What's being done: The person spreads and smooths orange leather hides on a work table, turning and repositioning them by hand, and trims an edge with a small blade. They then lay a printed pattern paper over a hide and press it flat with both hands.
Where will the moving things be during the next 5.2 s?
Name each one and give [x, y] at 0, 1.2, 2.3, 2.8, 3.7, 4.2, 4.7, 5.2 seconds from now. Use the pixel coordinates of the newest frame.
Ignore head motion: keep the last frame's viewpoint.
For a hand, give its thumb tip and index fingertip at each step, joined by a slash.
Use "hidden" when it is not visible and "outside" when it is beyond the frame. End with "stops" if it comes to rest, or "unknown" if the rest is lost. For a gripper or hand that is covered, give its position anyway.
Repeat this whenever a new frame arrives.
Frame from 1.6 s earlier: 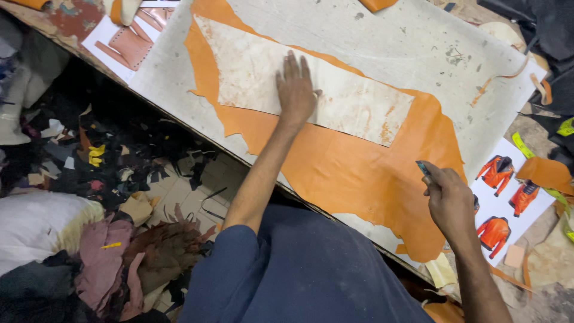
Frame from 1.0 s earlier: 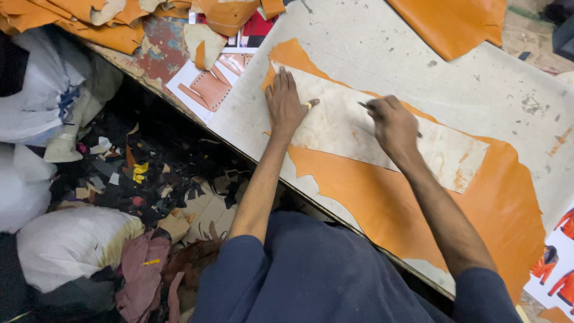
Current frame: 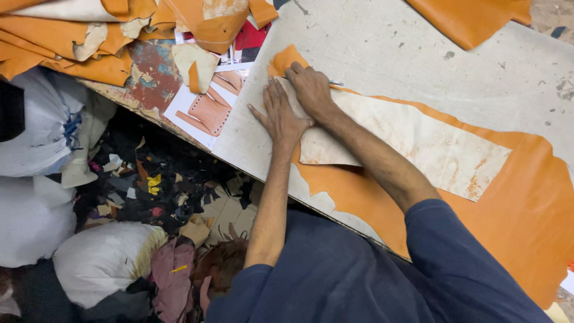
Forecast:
pale mottled pattern piece with orange back: [395, 139] [395, 139] [395, 139] [395, 139] [373, 142] [371, 142] [379, 140] [392, 143]
small teal cutting blade: [321, 80] [354, 62] [281, 40] [254, 11] [442, 193] [442, 193] [446, 188] [458, 191]
small orange leather corner offcut: hidden [298, 67] [279, 63] [266, 55] hidden hidden hidden hidden
left hand: [316, 118]/[274, 79] [319, 111]/[272, 81] [322, 136]/[299, 88] [318, 138]/[302, 90] [281, 91]/[271, 81] [268, 80]/[260, 79] stops
right hand: [293, 79]/[291, 75] [333, 49]/[332, 43] [265, 37]/[276, 41] outside/[246, 10] [430, 183]/[445, 176] [432, 185]/[451, 177] [439, 182]/[460, 171] [446, 188]/[465, 171]

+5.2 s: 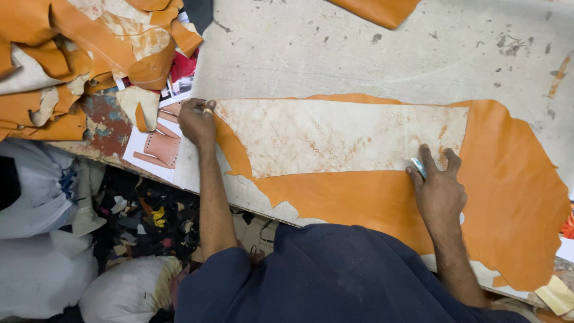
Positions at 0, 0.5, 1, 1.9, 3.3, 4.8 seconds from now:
pale mottled pattern piece with orange back: [341, 136] [335, 138] [327, 137] stops
small teal cutting blade: [422, 170] [420, 170] [417, 172] [472, 111] [402, 135] [413, 112]
left hand: [213, 102]/[204, 105] [210, 100]/[202, 103] [209, 102]/[198, 101] [426, 163]/[438, 129] [319, 136]/[308, 115] [317, 147]/[277, 104]
right hand: [408, 170]/[425, 148] [407, 170]/[423, 149] [405, 170]/[424, 149] [441, 109]/[439, 103] [374, 123]/[378, 119] [381, 114]/[374, 106]

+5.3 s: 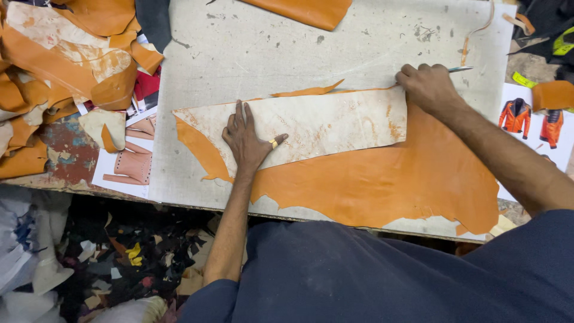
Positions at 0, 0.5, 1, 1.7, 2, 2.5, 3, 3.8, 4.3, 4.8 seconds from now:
pale mottled pattern piece with orange back: [300, 127] [300, 127] [291, 127] [294, 131] [292, 130] [282, 130] [254, 132] [231, 116] [206, 123] [206, 123]
small teal cutting blade: [444, 73] [376, 58] [354, 135] [378, 134] [380, 134] [384, 132] [218, 137] [221, 144] [255, 212] [171, 216]
thin leather trimming strip: [309, 91] [356, 13] [348, 40] stops
left hand: [287, 138]/[245, 105] [289, 137]/[245, 105] [289, 138]/[246, 106] [228, 125]/[223, 111] [208, 127]/[204, 115] [187, 111]/[198, 113] [189, 113]/[207, 112] [196, 116]/[212, 113] [193, 114]/[210, 114] [188, 117]/[208, 117]
right hand: [408, 83]/[405, 80] [344, 48]/[340, 42] [332, 121]/[341, 107] [367, 129]/[381, 115] [368, 128]/[383, 114] [371, 128]/[387, 114] [222, 142]/[217, 131] [218, 149]/[215, 140] [251, 214]/[252, 200] [178, 207]/[181, 197]

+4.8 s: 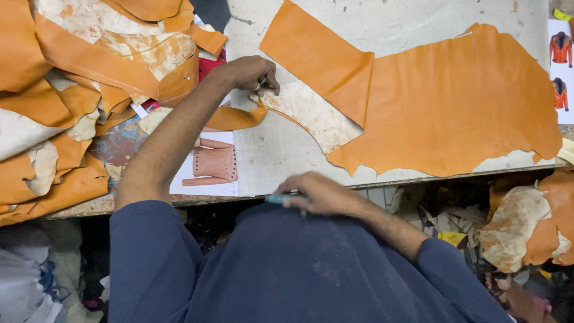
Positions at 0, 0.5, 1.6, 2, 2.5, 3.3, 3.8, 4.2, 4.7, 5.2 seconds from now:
pale mottled pattern piece with orange back: [332, 90] [332, 90] [332, 90] [332, 90] [332, 90] [355, 96] [370, 96] [366, 93] [384, 86] [385, 88]
small teal cutting blade: [283, 199] [284, 114] [277, 109] [304, 122] [290, 128] [435, 92] [400, 109] [399, 83] [475, 92] [467, 98]
left hand: [260, 99]/[283, 94] [260, 94]/[280, 92] [262, 97]/[281, 90] [261, 97]/[281, 92] [257, 94]/[279, 93] [251, 97]/[270, 95] [314, 85]/[322, 74] [366, 96]/[359, 71] [366, 98]/[357, 74] [364, 103]/[354, 78]
right hand: [291, 188]/[285, 178] [287, 118]/[283, 108] [277, 114]/[275, 107] [307, 122]/[299, 118] [289, 133]/[289, 120] [422, 83]/[427, 77] [397, 105]/[406, 91] [402, 85]/[408, 76] [466, 88]/[474, 86] [463, 99]/[468, 79]

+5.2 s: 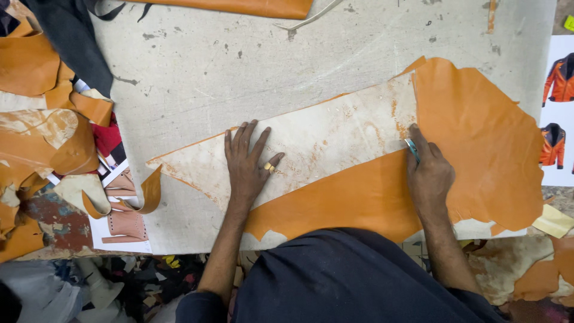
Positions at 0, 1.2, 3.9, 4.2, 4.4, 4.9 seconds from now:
large orange leather hide: [430, 166] [430, 166] [430, 166] [430, 166] [430, 166] [407, 180]
pale mottled pattern piece with orange back: [300, 145] [300, 145] [300, 145] [300, 145] [287, 156] [285, 161]
small teal cutting blade: [413, 151] [409, 155] [204, 245] [210, 270] [243, 275] [396, 174]
left hand: [283, 156]/[268, 130] [335, 148]/[381, 116] unknown
right hand: [410, 149]/[416, 127] [401, 152]/[414, 130] [192, 247]/[212, 237] [207, 261]/[226, 246] [244, 265]/[262, 252] [392, 162]/[405, 151]

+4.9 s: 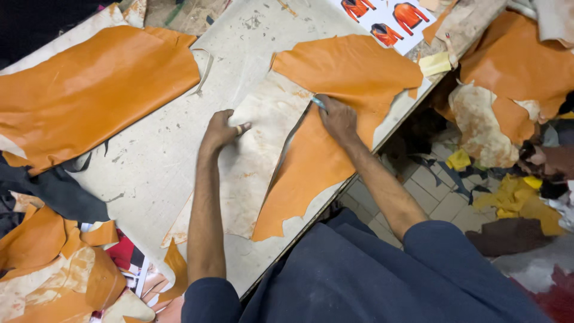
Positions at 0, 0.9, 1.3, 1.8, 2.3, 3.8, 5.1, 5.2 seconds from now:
large orange leather hide: [341, 112] [341, 98] [341, 98] [341, 98] [341, 98] [341, 98] [337, 106] [331, 107]
pale mottled pattern piece with orange back: [251, 153] [219, 131] [330, 160] [552, 240] hidden outside hidden hidden
small teal cutting blade: [319, 103] [317, 124] stops
curved orange leather offcut: [177, 271] [184, 241] [248, 216] [388, 259] [355, 167] [439, 147] hidden hidden
left hand: [250, 124]/[240, 116] [217, 112]/[195, 95] [311, 194]/[300, 136] [378, 253]/[376, 255] [381, 147]/[383, 153] [447, 126]/[466, 121] [278, 195]/[252, 201] [274, 202]/[250, 210]
right hand: [316, 105]/[316, 92] [278, 172]/[303, 99] [359, 152]/[357, 129] outside unknown

